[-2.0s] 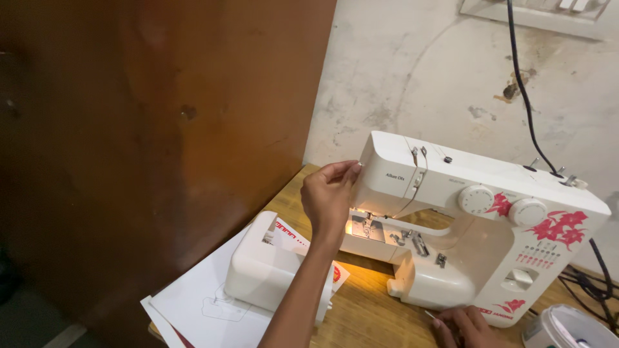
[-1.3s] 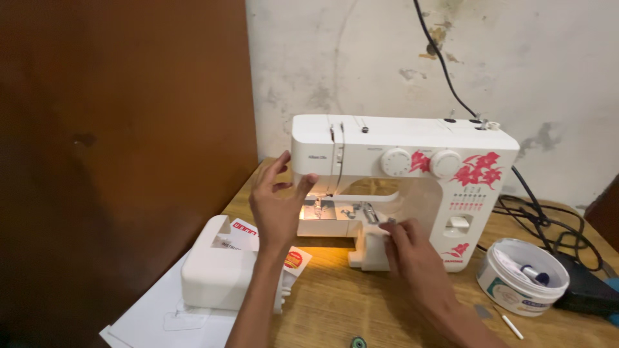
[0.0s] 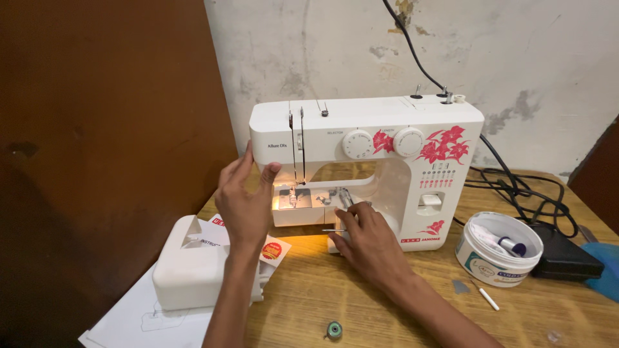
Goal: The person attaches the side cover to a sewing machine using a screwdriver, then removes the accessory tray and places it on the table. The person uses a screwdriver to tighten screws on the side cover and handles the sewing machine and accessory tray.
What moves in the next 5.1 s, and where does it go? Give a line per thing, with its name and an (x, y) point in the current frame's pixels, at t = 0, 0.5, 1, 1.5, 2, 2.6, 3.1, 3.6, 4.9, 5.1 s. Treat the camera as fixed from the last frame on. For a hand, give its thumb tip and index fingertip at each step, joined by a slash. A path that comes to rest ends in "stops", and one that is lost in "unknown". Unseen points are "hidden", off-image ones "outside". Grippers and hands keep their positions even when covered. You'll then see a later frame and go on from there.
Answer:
white hinged bobbin compartment cover: (299, 217) (299, 217) (299, 217) (299, 217) (299, 217) (294, 211) (296, 211) (297, 223) (293, 232) (293, 232)
left hand: (279, 164)/(249, 143) (293, 159)/(239, 133) (285, 156)/(241, 136) (273, 201)/(259, 190) (276, 200)/(269, 209) (265, 207)/(263, 215) (268, 204)/(268, 213) (274, 225)/(268, 210) (323, 289)/(306, 274) (331, 331)/(312, 292)

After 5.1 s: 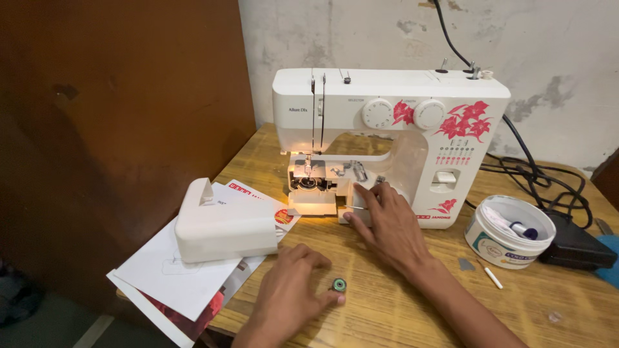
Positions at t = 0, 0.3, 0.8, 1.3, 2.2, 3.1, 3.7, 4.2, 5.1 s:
small screwdriver with red handle: (358, 208) (356, 208) (353, 210) (343, 220) (324, 238) stops
bobbin with green thread: (339, 285) (337, 274) (301, 185) (325, 171) hidden hidden hidden hidden hidden
left hand: (344, 304)/(327, 266) (336, 286)/(327, 272) (305, 192)/(294, 188) (327, 179)/(314, 176) (317, 193)/(314, 195) (304, 190)/(306, 192) (299, 192)/(303, 190) (299, 191)/(301, 186) (298, 195)/(299, 184)
right hand: (349, 215)/(360, 183) (348, 219)/(359, 183) (346, 219)/(356, 185) (329, 251)/(330, 240) (333, 209)/(324, 186) (313, 193)/(318, 184) (309, 189)/(317, 183) stops

